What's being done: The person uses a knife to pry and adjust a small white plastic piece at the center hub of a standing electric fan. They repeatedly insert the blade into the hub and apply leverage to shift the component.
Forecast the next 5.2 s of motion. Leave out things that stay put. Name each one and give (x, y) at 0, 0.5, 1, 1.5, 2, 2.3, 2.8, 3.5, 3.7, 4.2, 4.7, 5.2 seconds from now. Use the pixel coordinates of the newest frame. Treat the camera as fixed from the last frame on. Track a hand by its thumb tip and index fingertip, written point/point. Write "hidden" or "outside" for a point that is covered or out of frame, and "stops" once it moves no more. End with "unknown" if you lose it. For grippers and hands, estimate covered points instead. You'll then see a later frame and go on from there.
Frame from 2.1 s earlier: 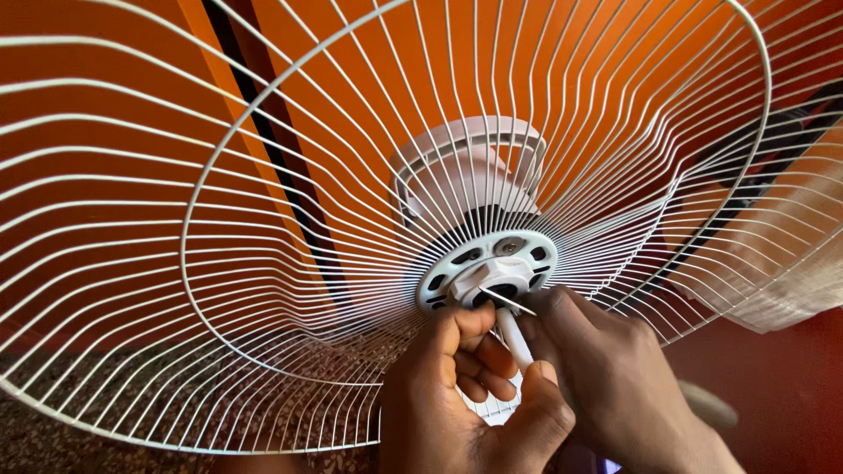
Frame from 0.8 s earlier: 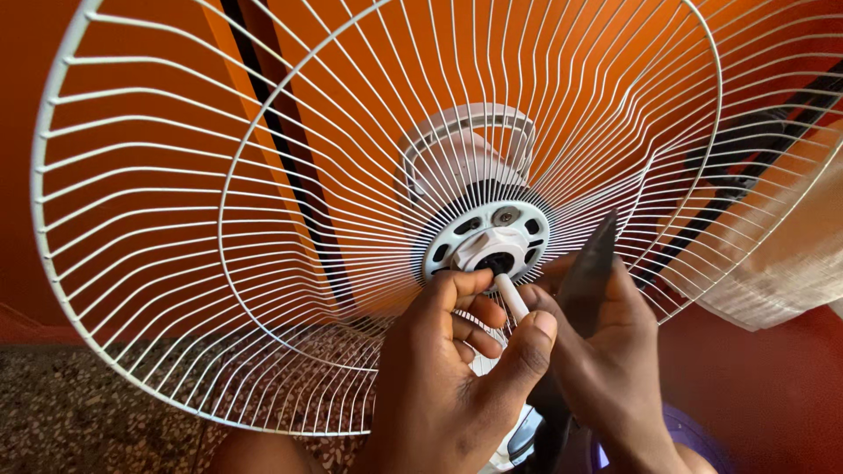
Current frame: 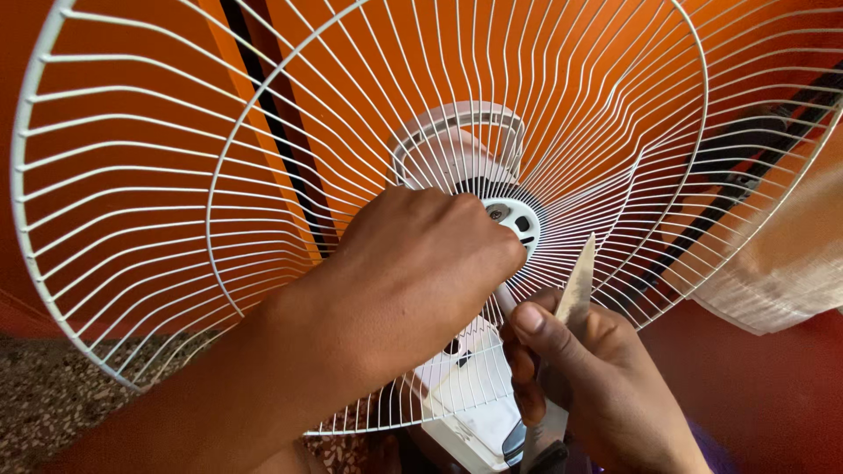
kitchen knife with black handle: (558, 355) (560, 361) (566, 360) (564, 360) (560, 361) (561, 360) (565, 349) (562, 285) (566, 272) (586, 264) (579, 279) (571, 298)
white plastic shaft sleeve: (506, 300) (510, 302) (515, 301) (512, 299) (508, 296) (511, 295) (509, 299) (524, 294) (528, 287) (515, 287) (530, 278) (527, 286)
left hand: (485, 270)/(469, 279) (474, 284)/(477, 268) (496, 299)/(488, 288) (487, 315)/(502, 308) (464, 287)/(507, 298) (467, 293)/(482, 303) (498, 283)/(505, 289) (514, 289)/(507, 301) (522, 283)/(513, 303) (517, 283)/(523, 288) (500, 283)/(512, 288) (503, 285)/(517, 281)
right hand: (529, 308)/(523, 350) (522, 316)/(521, 353) (534, 319)/(525, 353) (535, 319)/(525, 352) (532, 315)/(519, 349) (533, 316)/(519, 355) (529, 311)/(517, 343) (536, 266)/(508, 294) (527, 248)/(501, 277) (531, 250)/(521, 255) (539, 260)/(526, 270) (522, 293)/(506, 296)

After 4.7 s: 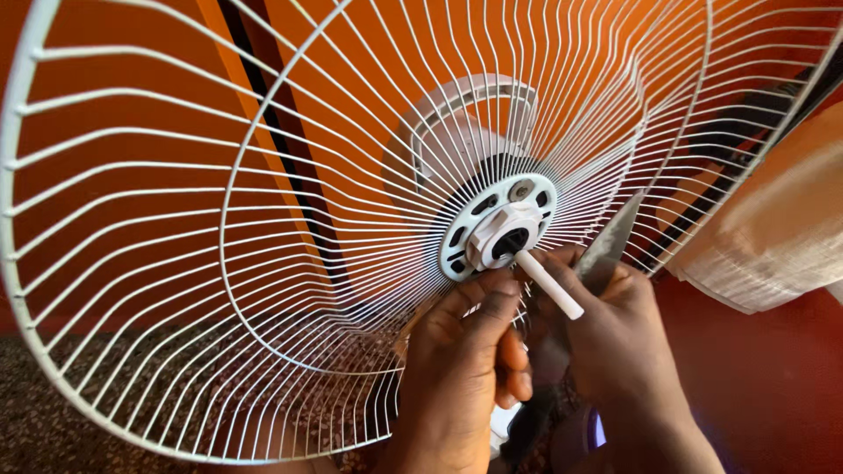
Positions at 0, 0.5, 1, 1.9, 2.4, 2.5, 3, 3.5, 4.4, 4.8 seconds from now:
kitchen knife with black handle: (590, 274) (582, 293) (576, 315) (560, 263) (524, 274) (520, 277) (517, 290) (509, 284) (522, 289) (502, 288)
white plastic shaft sleeve: (549, 284) (546, 292) (527, 300) (527, 300) (527, 300) (527, 300) (509, 296) stops
left hand: (510, 284)/(520, 287) (513, 287)/(526, 280) (478, 279)/(482, 268) (483, 287)/(473, 267) (491, 281)/(479, 252) (526, 299)/(482, 252) (534, 324)/(483, 284) (528, 325)/(484, 297) (523, 335)/(478, 296) (520, 339)/(477, 303)
right hand: (547, 255)/(533, 265) (530, 291)/(513, 294) (611, 254)/(546, 283) (560, 287)/(543, 286) (523, 320)/(517, 272) (528, 329)/(531, 285) (530, 323)/(526, 290) (517, 326)/(521, 283) (521, 328)/(538, 324) (521, 337)/(527, 317)

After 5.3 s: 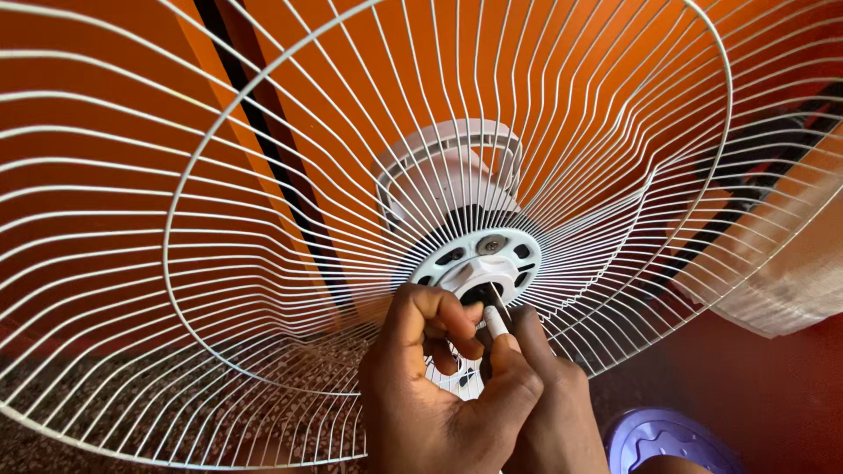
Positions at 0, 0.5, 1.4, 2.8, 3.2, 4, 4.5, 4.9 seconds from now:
kitchen knife with black handle: (502, 313) (530, 317) (507, 313) (502, 312) (507, 309) (502, 301) (525, 308) (501, 301)
right hand: (519, 340)/(498, 336) (517, 356)/(540, 348) (519, 331)/(495, 335) (494, 348)/(491, 319) (524, 360)/(537, 351) (507, 349)/(510, 340) (511, 347)/(521, 321) (509, 350)/(523, 335)

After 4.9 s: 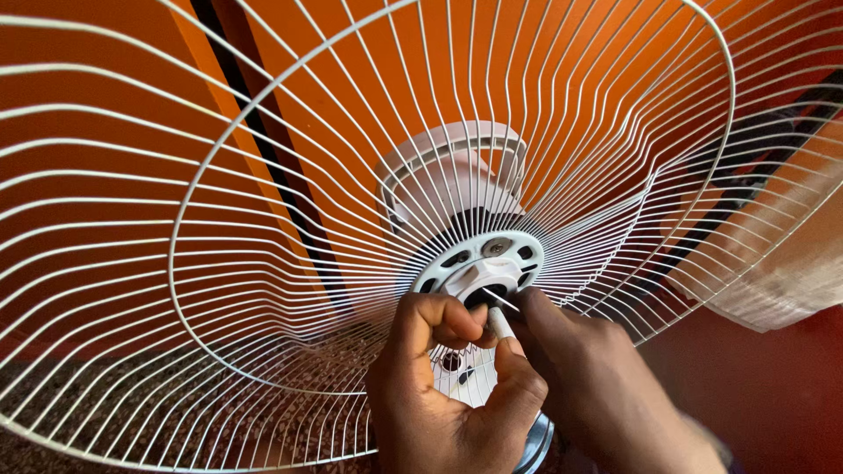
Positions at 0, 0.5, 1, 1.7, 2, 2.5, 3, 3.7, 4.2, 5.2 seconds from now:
kitchen knife with black handle: (506, 303) (504, 302) (556, 363) (551, 364) (558, 367) (560, 365) (554, 353) (590, 344) (595, 318) (536, 375)
white plastic shaft sleeve: (502, 327) (520, 359) (509, 341) (508, 329) (512, 337) (508, 327) (517, 339) stops
left hand: (516, 367)/(481, 334) (516, 353)/(478, 332) (482, 322)/(483, 285) (471, 307)/(478, 289) (495, 327)/(483, 311) (503, 340)/(490, 320) (499, 347)/(496, 325) (493, 325)/(485, 295) (491, 325)/(483, 294) (498, 326)/(492, 322)
right hand: (514, 352)/(528, 336) (494, 354)/(495, 322) (548, 341)/(522, 366) (531, 341)/(510, 368) (527, 332)/(509, 354) (537, 344)/(519, 366) (517, 315)/(495, 321) (542, 288)/(534, 300) (534, 269)/(533, 278) (499, 339)/(490, 351)

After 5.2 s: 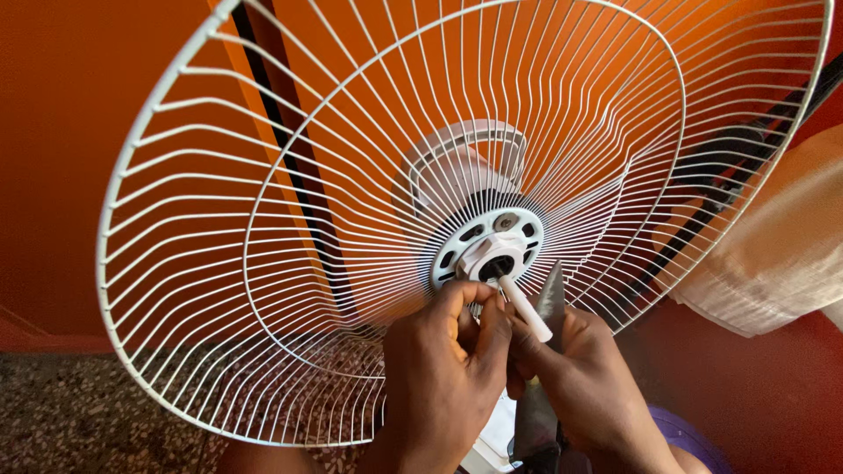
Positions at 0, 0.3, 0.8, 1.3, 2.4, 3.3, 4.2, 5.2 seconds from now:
kitchen knife with black handle: (543, 355) (536, 376) (595, 344) (631, 343) (636, 365) (625, 345) (590, 339) (595, 347)
left hand: (508, 306)/(501, 305) (493, 334)/(487, 332) (491, 333)/(484, 316) (565, 352)/(537, 278) (514, 327)/(527, 296) (489, 314)/(483, 281) (474, 292)/(481, 277) (476, 305)/(506, 273)
right hand: (507, 325)/(499, 338) (490, 344)/(482, 351) (572, 308)/(557, 332) (597, 313)/(577, 300) (577, 333)/(568, 296) (579, 303)/(574, 303) (537, 320)/(530, 319) (540, 326)/(533, 321)

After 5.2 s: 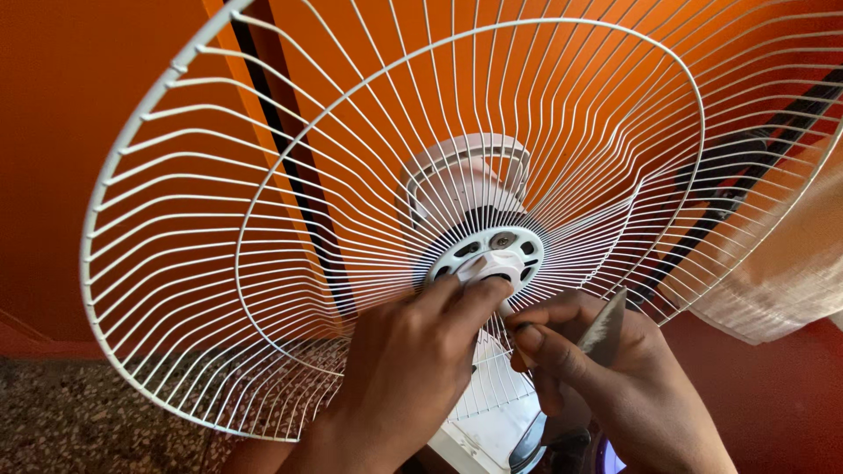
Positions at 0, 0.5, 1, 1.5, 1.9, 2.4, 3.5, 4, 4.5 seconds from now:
kitchen knife with black handle: (590, 355) (591, 353) (590, 354) (593, 356) (605, 354) (603, 352) (606, 350) (602, 349) (596, 350)
left hand: (472, 312)/(501, 281) (478, 295)/(480, 279) (487, 336)/(486, 326) (481, 298)/(515, 297) (488, 300)/(513, 300) (485, 295)/(490, 332) (487, 303)/(520, 301) (486, 291)/(506, 304) (475, 302)/(477, 324)

